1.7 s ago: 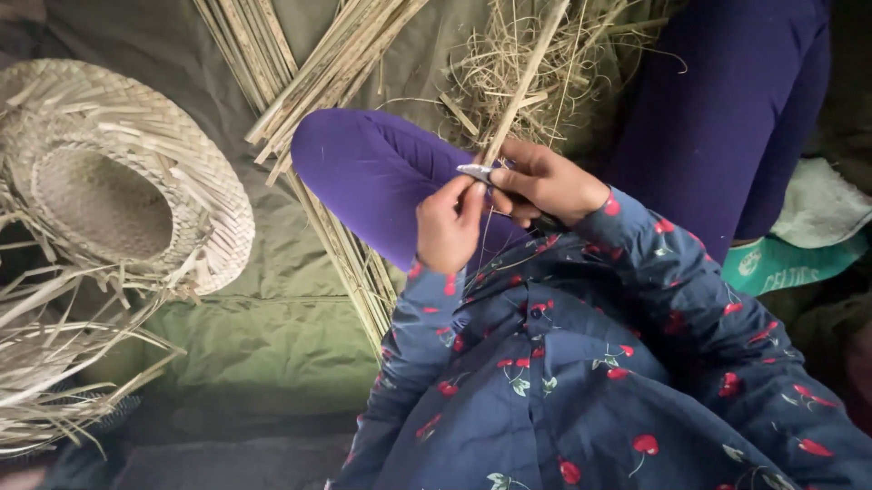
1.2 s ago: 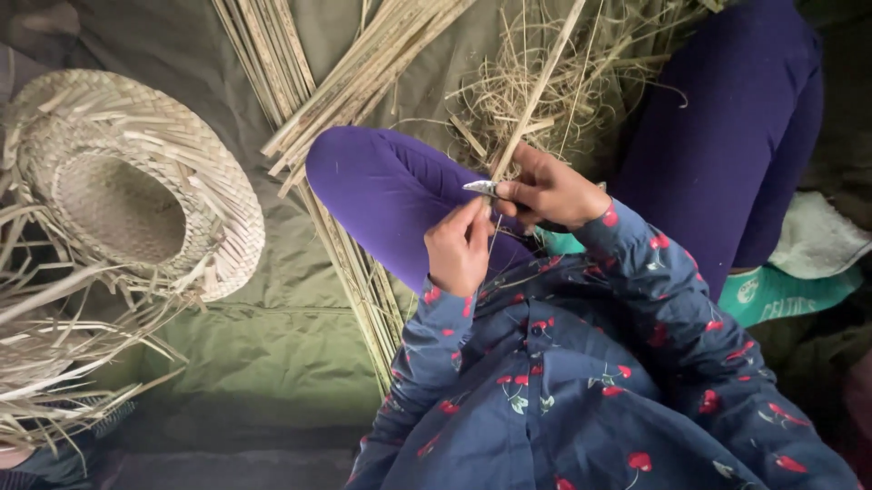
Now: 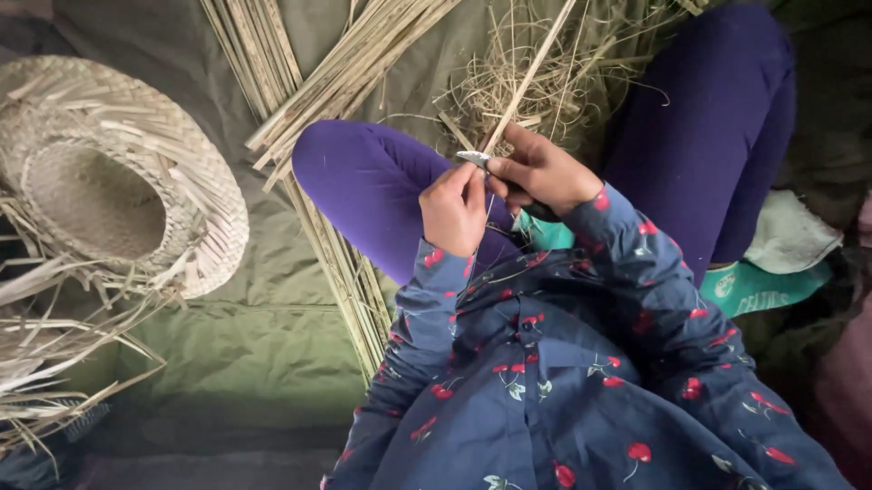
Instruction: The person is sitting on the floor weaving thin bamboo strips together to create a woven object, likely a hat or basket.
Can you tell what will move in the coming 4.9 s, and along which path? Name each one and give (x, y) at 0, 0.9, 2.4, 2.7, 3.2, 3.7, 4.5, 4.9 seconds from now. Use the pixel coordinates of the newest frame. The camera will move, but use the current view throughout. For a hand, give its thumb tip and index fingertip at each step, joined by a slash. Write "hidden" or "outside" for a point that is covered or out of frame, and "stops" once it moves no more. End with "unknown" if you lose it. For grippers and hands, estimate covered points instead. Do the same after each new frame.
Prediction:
small knife with black handle: (488, 165) (553, 94) (482, 152) (550, 87) (632, 108) (444, 211) (491, 144) (614, 69)
long flat bamboo strip: (527, 79) (489, 176) (465, 161) (477, 204) (415, 133) (459, 108) (468, 193) (461, 218)
left hand: (482, 174)/(485, 167) (435, 261)/(436, 251) (431, 269)/(431, 254) (425, 307)/(430, 293) (414, 233)/(424, 219) (440, 214)/(453, 209) (426, 297)/(447, 284) (406, 318)/(423, 304)
right hand: (491, 164)/(487, 144) (548, 94)/(538, 80) (481, 148)/(465, 131) (543, 69)/(533, 58) (562, 88)/(557, 76) (446, 209)/(427, 190) (494, 131)/(466, 113) (615, 23)/(604, 37)

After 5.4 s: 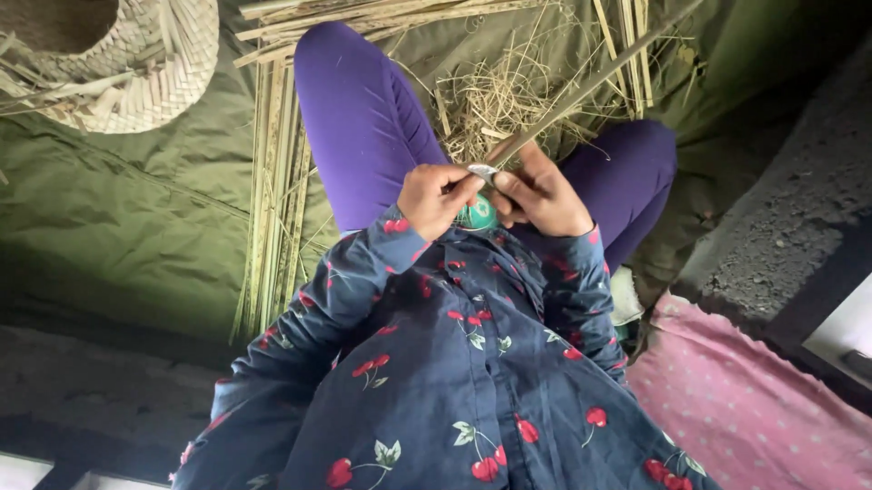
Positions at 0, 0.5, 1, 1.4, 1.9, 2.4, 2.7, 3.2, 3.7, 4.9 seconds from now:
small knife with black handle: (496, 178) (577, 146) (599, 143) (568, 149) (527, 175) (622, 134) (495, 188) (649, 121) (559, 122) (662, 137)
long flat bamboo strip: (585, 87) (576, 136) (536, 168) (510, 137) (576, 121) (526, 138) (591, 107) (566, 162) (594, 103) (493, 139)
left hand: (482, 177)/(481, 202) (461, 219)/(467, 205) (432, 244)/(440, 232) (417, 226)/(420, 215) (471, 208)/(476, 201) (428, 220)/(445, 232) (471, 199)/(478, 216) (446, 234)/(461, 237) (534, 124)/(546, 113) (412, 194)/(424, 198)
right hand: (502, 176)/(492, 145) (581, 136)/(575, 117) (604, 132)/(601, 113) (573, 147)/(562, 125) (531, 174)/(522, 153) (623, 132)/(621, 105) (502, 189)/(493, 169) (652, 111)/(662, 101) (563, 127)/(564, 103) (688, 105)/(700, 95)

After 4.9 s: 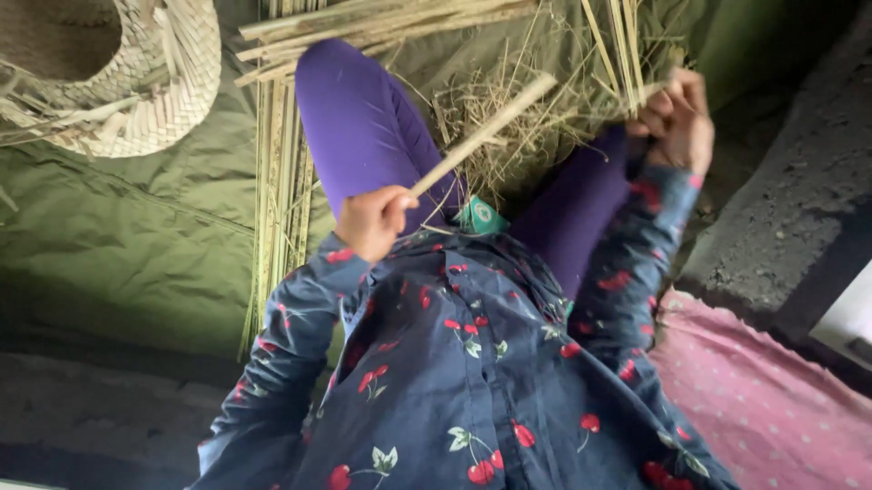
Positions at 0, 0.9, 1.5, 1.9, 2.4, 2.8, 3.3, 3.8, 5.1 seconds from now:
small knife with black handle: (646, 125) (513, 154) (660, 109) (502, 163) (595, 114) (595, 121) (560, 145) (655, 116) (579, 103)
long flat bamboo strip: (477, 140) (580, 79) (503, 144) (569, 77) (536, 150) (495, 100) (570, 121) (493, 54) (563, 48)
left hand: (401, 200)/(413, 204) (487, 161)/(484, 161) (419, 219)/(416, 223) (471, 172)/(470, 173) (451, 216)/(445, 221) (428, 193)/(428, 196) (478, 202)/(473, 205) (418, 173)/(430, 167) (466, 143)/(471, 140)
right hand: (669, 92)/(679, 81) (519, 148)/(507, 130) (665, 95)/(662, 70) (509, 157)/(494, 141) (603, 104)/(597, 86) (599, 125)/(581, 80) (564, 139)/(552, 116) (660, 90)/(661, 73) (578, 109)/(564, 108)

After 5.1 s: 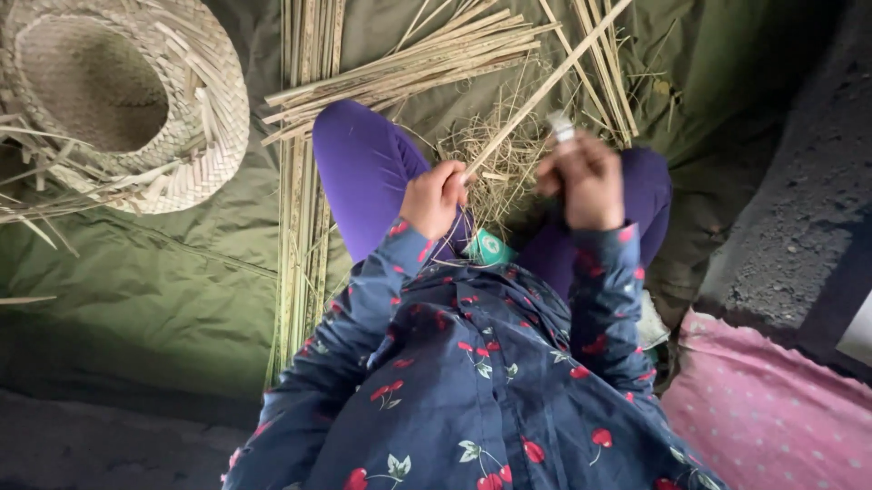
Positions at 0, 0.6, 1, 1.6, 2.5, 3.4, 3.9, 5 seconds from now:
small knife with black handle: (563, 136) (516, 158) (576, 130) (588, 147) (528, 152) (536, 162) (532, 153) (492, 185)
long flat bamboo strip: (545, 88) (540, 116) (521, 167) (481, 130) (562, 114) (530, 111) (565, 116) (521, 106)
left hand: (462, 177)/(467, 175) (463, 206)/(468, 205) (434, 247)/(440, 260) (409, 219)/(411, 211) (476, 208)/(474, 200) (442, 209)/(451, 215) (478, 203)/(476, 200) (440, 203)/(450, 207)
right hand: (563, 141)/(550, 142) (518, 157)/(512, 137) (584, 112)/(574, 102) (576, 152)/(574, 133) (530, 149)/(527, 134) (543, 165)/(526, 139) (536, 154)/(540, 141) (496, 187)/(482, 169)

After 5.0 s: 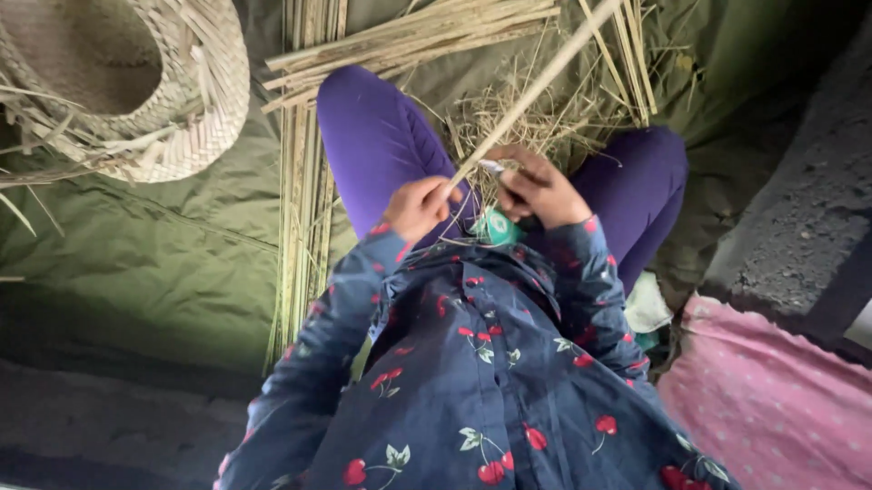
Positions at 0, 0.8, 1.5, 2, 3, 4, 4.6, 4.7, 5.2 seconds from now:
small knife with black handle: (501, 173) (562, 132) (642, 139) (564, 204) (563, 127) (636, 119) (592, 116) (535, 147) (543, 151)
long flat bamboo strip: (534, 90) (553, 129) (491, 177) (509, 66) (475, 174) (521, 170) (570, 115) (567, 97) (580, 103)
left hand: (447, 190)/(457, 194) (456, 215)/(460, 221) (397, 251)/(399, 261) (420, 188)/(428, 169) (513, 145)/(518, 140) (474, 200)/(482, 195) (465, 186)/(471, 194) (478, 183)/(482, 184) (491, 192)/(493, 199)
right hand: (506, 175)/(492, 156) (567, 132)/(567, 113) (659, 92)/(663, 88) (531, 200)/(528, 190) (594, 99)/(559, 100) (640, 106)/(645, 95) (595, 105)/(588, 90) (543, 148)/(538, 112) (547, 145)/(542, 130)

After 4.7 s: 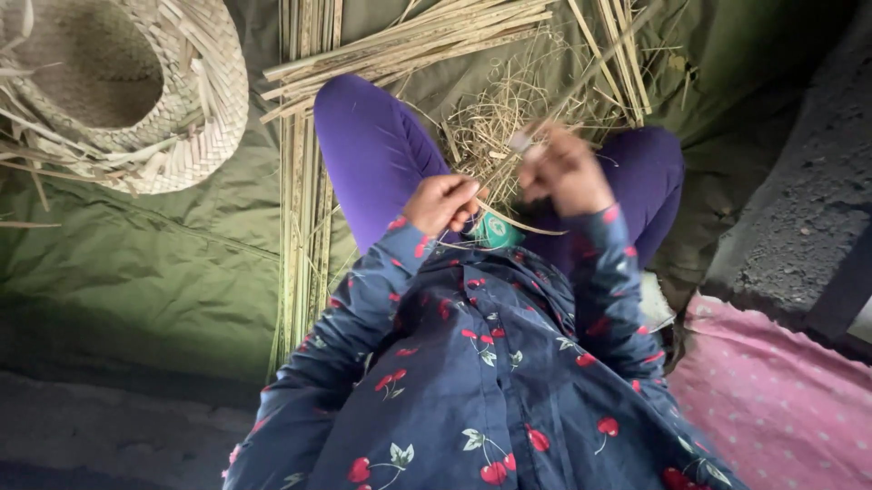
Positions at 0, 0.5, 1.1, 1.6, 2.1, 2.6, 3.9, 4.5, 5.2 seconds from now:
small knife with black handle: (530, 150) (537, 154) (615, 129) (564, 160) (551, 160) (699, 124) (591, 122) (484, 203) (627, 136)
long flat bamboo strip: (561, 99) (574, 105) (565, 159) (542, 127) (580, 126) (483, 183) (552, 132) (575, 106) (564, 159)
left hand: (476, 187)/(479, 188) (488, 195)/(490, 202) (466, 239)/(470, 246) (449, 211)/(457, 218) (476, 213)/(480, 220) (423, 247)/(434, 242) (418, 189)/(429, 189) (469, 201)/(470, 217) (430, 247)/(439, 255)
right hand: (538, 150)/(532, 115) (542, 147)/(536, 133) (616, 119)/(610, 109) (575, 167)/(555, 129) (559, 154)/(549, 140) (706, 107)/(713, 97) (605, 98)/(595, 97) (491, 197)/(475, 184) (629, 120)/(624, 109)

